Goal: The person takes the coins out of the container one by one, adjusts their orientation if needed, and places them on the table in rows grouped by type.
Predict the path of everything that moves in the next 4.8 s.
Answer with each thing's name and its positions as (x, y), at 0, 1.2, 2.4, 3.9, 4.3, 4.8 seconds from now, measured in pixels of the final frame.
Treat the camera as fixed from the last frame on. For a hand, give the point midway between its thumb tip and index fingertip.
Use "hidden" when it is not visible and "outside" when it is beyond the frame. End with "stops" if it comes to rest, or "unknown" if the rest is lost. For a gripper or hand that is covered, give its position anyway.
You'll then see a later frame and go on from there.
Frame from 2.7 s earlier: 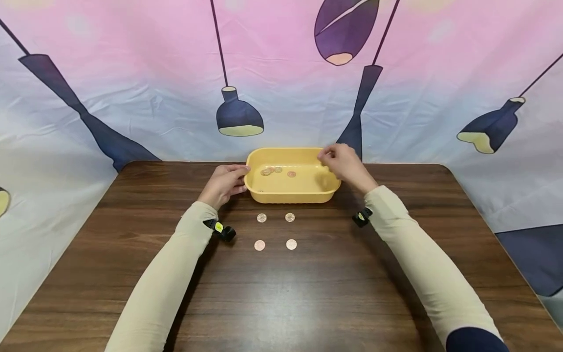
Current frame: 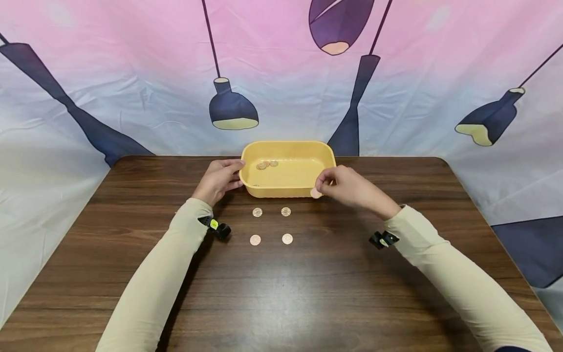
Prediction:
copper coin: (316, 193) (320, 237) stops
gold coin: (274, 163) (274, 163) (274, 163) (290, 175) stops
right hand: (313, 189) (316, 234) (287, 165) (282, 172) (282, 177) (285, 179)

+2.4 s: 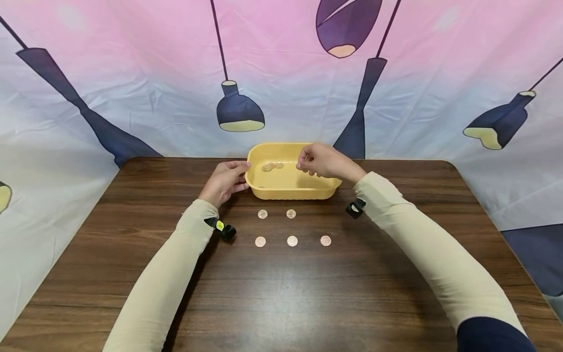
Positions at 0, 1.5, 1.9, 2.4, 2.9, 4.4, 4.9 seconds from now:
gold coin: (279, 165) (296, 177) (295, 178) (297, 179) (311, 171) (321, 213) (322, 212)
right hand: (293, 166) (287, 174) (288, 179) (291, 181) (303, 169) (320, 214) (321, 213)

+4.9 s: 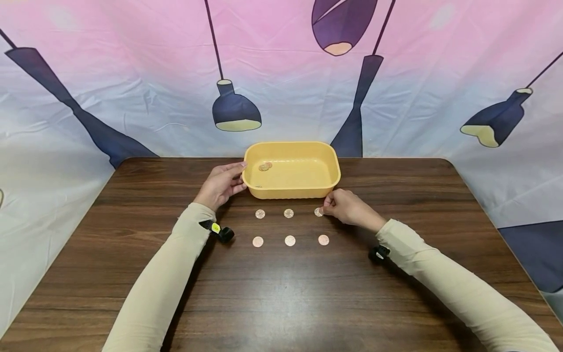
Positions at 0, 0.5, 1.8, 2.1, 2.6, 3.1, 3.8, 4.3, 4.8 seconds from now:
copper coin: (267, 166) (267, 166) (267, 166) (267, 166) (267, 166) (267, 166) (271, 180) stops
gold coin: (264, 167) (264, 167) (264, 167) (263, 169) (276, 178) (280, 176) hidden hidden hidden
right hand: (319, 213) (316, 207) (259, 165) (254, 169) (272, 178) (274, 177) (264, 180) stops

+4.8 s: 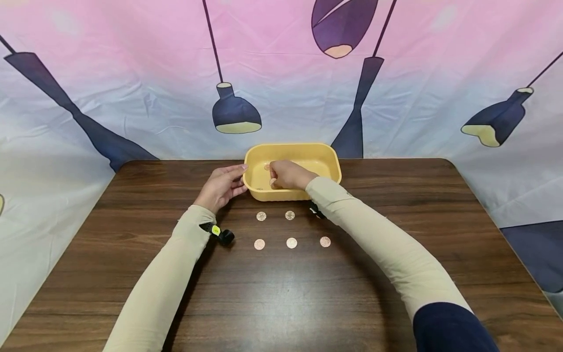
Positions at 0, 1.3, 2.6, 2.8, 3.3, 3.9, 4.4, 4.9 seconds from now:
copper coin: (273, 184) (343, 209) (358, 240) stops
right hand: (265, 184) (340, 205) (353, 237) (353, 237) (335, 197) (288, 176) (281, 184) (282, 186)

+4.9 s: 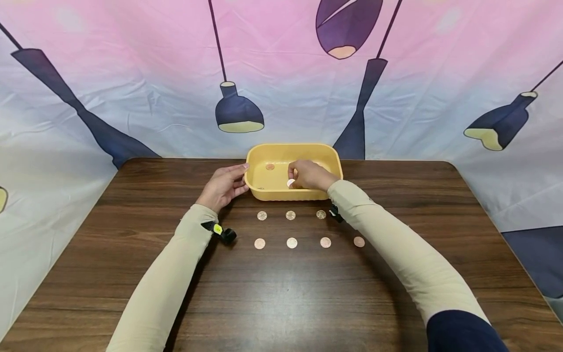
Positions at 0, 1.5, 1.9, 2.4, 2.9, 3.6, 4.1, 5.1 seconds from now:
gold coin: (290, 183) (352, 203) (353, 212) stops
left hand: (241, 165) (242, 166) (242, 165) (241, 166) (242, 165) (241, 165) (241, 165) (274, 187)
right hand: (283, 186) (348, 202) (352, 211) (350, 212) (350, 208) (332, 171) stops

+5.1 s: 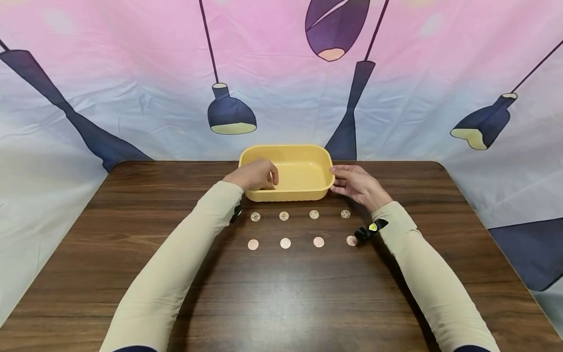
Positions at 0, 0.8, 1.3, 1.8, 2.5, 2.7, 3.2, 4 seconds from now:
left hand: (267, 188) (293, 195) (260, 193) (249, 185) (264, 178) (268, 172) (266, 184) (273, 178)

